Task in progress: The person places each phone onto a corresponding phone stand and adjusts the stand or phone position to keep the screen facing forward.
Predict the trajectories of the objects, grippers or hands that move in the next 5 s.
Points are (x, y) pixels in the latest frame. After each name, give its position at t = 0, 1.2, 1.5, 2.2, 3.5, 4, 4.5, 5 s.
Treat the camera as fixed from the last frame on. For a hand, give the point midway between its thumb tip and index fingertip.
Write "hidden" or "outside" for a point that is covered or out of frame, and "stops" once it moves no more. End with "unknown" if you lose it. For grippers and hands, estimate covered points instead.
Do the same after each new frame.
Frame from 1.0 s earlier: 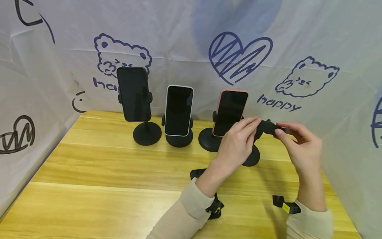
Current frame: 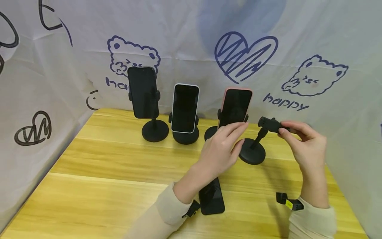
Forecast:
black smartphone: (211, 195) (211, 192) (211, 191) (211, 183) (220, 146) (223, 147) (225, 150) (226, 148)
left hand: (242, 132) (210, 181) (211, 180) (216, 166) (211, 130) (215, 132) (218, 135) (220, 135)
right hand: (275, 126) (275, 126) (275, 126) (275, 126) (279, 123) (246, 136) (225, 149) (227, 148)

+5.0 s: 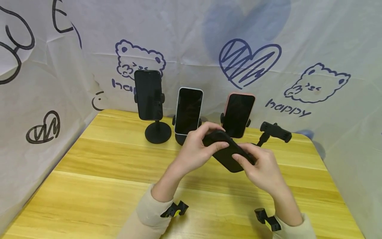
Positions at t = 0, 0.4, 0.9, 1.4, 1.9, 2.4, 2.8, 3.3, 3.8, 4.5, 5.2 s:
black smartphone: (229, 151) (230, 147) (243, 135) (242, 135) (238, 139) (246, 135) (268, 127) (303, 108) (301, 109) (299, 112) (300, 114)
left hand: (223, 138) (222, 134) (229, 139) (227, 139) (222, 136) (225, 133) (230, 135) (253, 129) (260, 126) stops
right hand: (229, 151) (232, 148) (245, 139) (242, 139) (235, 144) (241, 142) (260, 133) (292, 115) (292, 114) (286, 117) (287, 122)

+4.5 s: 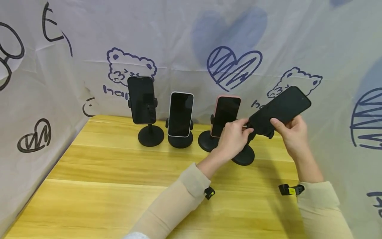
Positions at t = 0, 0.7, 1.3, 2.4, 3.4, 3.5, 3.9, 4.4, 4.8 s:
black smartphone: (279, 111) (280, 112) (278, 112) (273, 111) (272, 112) (272, 112) (270, 112) (269, 114) (269, 115)
right hand: (268, 115) (270, 120) (269, 119) (265, 117) (276, 97) (276, 97) (275, 98) (273, 100) (273, 102)

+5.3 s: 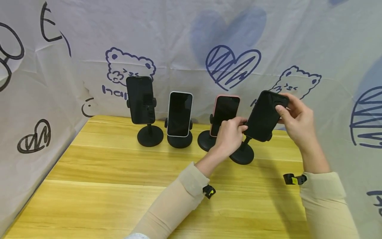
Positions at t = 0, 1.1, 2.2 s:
black smartphone: (266, 116) (261, 126) (261, 127)
right hand: (271, 103) (265, 113) (269, 112)

